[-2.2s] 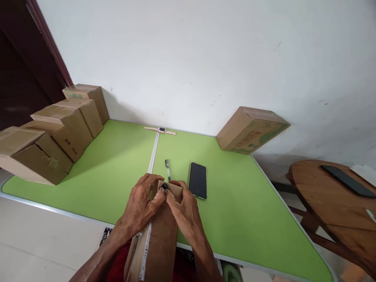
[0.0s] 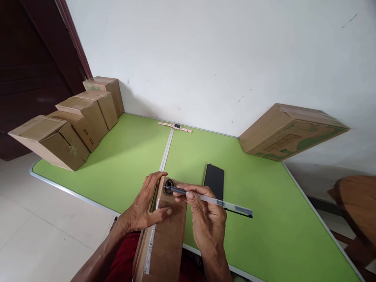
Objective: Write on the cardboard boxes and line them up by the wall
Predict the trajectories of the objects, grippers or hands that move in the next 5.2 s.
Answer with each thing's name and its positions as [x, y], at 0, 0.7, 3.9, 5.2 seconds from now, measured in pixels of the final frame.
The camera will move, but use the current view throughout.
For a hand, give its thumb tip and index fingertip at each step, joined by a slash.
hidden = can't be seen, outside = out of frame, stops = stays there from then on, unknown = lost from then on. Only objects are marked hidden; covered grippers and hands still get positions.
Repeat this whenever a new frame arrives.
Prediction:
plain cardboard box with white label: [162, 231] [163, 220] [155, 237] [159, 223]
black and clear pen: [210, 201] [224, 167] hidden [186, 171]
smartphone: [214, 181] [214, 181] [190, 225] [214, 188]
left hand: [168, 209]/[167, 175] [165, 204]/[162, 174] [160, 198]/[157, 172] [157, 195]/[156, 170]
right hand: [188, 190]/[184, 191] [209, 159]/[199, 164] [205, 204]/[168, 205] [220, 187]/[215, 189]

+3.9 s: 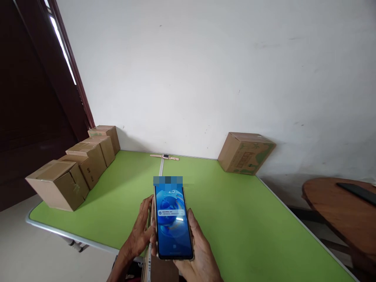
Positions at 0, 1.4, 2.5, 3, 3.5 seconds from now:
plain cardboard box with white label: [156, 265] [158, 248] [137, 215] [117, 196] [38, 201]
smartphone: [173, 219] [201, 206] [185, 206] hidden hidden
left hand: [156, 219]/[153, 198] [154, 218]/[151, 196] [111, 222]/[133, 212] [130, 225]/[88, 210] [56, 209]/[10, 214]
right hand: [185, 208]/[161, 216] [207, 204]/[206, 210] unknown

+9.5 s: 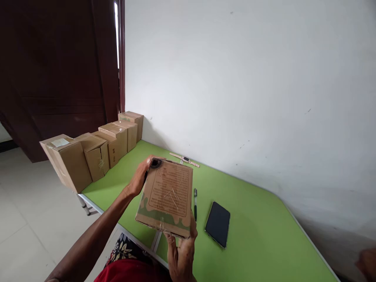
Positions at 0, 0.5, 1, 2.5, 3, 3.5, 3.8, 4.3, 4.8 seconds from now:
cardboard box with green print: [167, 197] [183, 236] [182, 237] [169, 211] [174, 215] stops
black and clear pen: [195, 204] [195, 204] [195, 204] [195, 204] [211, 186] [237, 187] [243, 199] [254, 204] [223, 200]
left hand: [153, 157]/[163, 168] [181, 201]/[189, 189] [179, 195]/[189, 191] [161, 190]/[159, 163] [166, 192]/[163, 165] [171, 197]/[171, 166] [174, 199]/[173, 167] stops
right hand: [170, 231]/[186, 213] [197, 219]/[217, 199] [183, 195]/[196, 194] [210, 207]/[200, 204] [207, 180]/[209, 187] [228, 185]/[223, 187] [253, 196]/[237, 179] [284, 202]/[251, 194] [202, 193]/[198, 191]

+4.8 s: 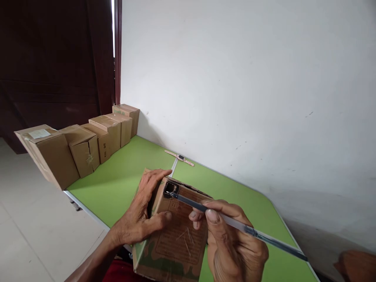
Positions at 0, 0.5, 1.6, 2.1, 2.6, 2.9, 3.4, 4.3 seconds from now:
cardboard box with green print: [173, 232] [172, 231] [172, 233] [173, 240] [174, 238] [173, 236] [150, 236] [164, 232]
black and clear pen: [238, 226] [237, 224] hidden [224, 238] stops
smartphone: [217, 234] [217, 234] [217, 234] [224, 228] [241, 249] outside hidden outside
left hand: [171, 212]/[174, 174] [170, 213]/[171, 174] [163, 204]/[159, 172] [166, 208]/[163, 174] [168, 206]/[166, 173] [167, 205]/[164, 173] [164, 219]/[165, 178] [154, 202]/[152, 170]

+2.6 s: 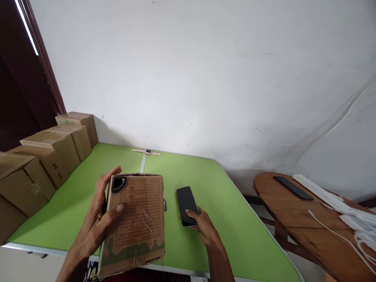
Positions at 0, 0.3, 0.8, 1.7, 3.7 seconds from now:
cardboard box with green print: [133, 223] [134, 222] [108, 232] [126, 223] [164, 182]
smartphone: [187, 206] [210, 210] hidden [177, 216] [175, 214]
left hand: [122, 198]/[119, 171] [122, 198]/[119, 171] [118, 210]/[118, 175] [109, 201]/[108, 173] [116, 171]/[117, 147]
right hand: [183, 210]/[185, 208] [206, 212]/[196, 202] [158, 194]/[117, 219] [209, 199]/[176, 200] [183, 197]/[171, 174]

